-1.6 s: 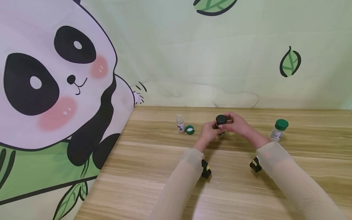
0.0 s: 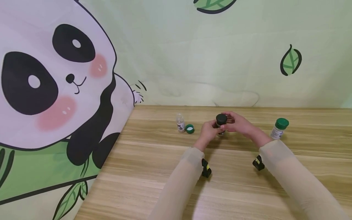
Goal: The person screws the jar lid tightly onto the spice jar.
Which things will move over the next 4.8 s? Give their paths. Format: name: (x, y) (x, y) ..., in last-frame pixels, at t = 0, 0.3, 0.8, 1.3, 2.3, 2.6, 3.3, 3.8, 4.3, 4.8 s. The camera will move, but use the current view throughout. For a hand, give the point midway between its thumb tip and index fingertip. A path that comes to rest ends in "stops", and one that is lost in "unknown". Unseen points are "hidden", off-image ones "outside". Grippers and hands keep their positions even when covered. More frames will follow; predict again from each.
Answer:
right hand: (216, 119) (216, 119) (215, 120) (215, 120) (215, 119) (215, 119) (215, 119) (215, 119) (221, 122) (231, 140)

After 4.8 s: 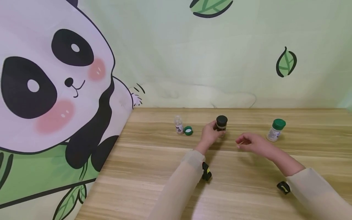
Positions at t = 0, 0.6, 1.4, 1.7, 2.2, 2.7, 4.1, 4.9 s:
left hand: (218, 126) (214, 122) (200, 126) (186, 124) (168, 118) (171, 117) (179, 122) (178, 123)
right hand: (230, 142) (238, 144) (225, 139) (212, 132) (193, 122) (187, 115) (185, 128) (185, 129)

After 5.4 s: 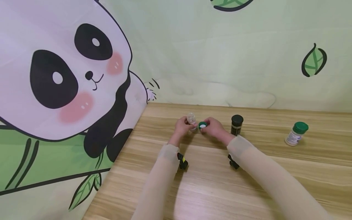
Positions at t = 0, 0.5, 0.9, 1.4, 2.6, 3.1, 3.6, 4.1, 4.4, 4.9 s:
small green jar lid: (202, 125) (203, 121) (201, 118) (198, 117) (195, 113) (192, 113) stops
right hand: (198, 125) (199, 121) (197, 118) (194, 118) (189, 113) (187, 114) stops

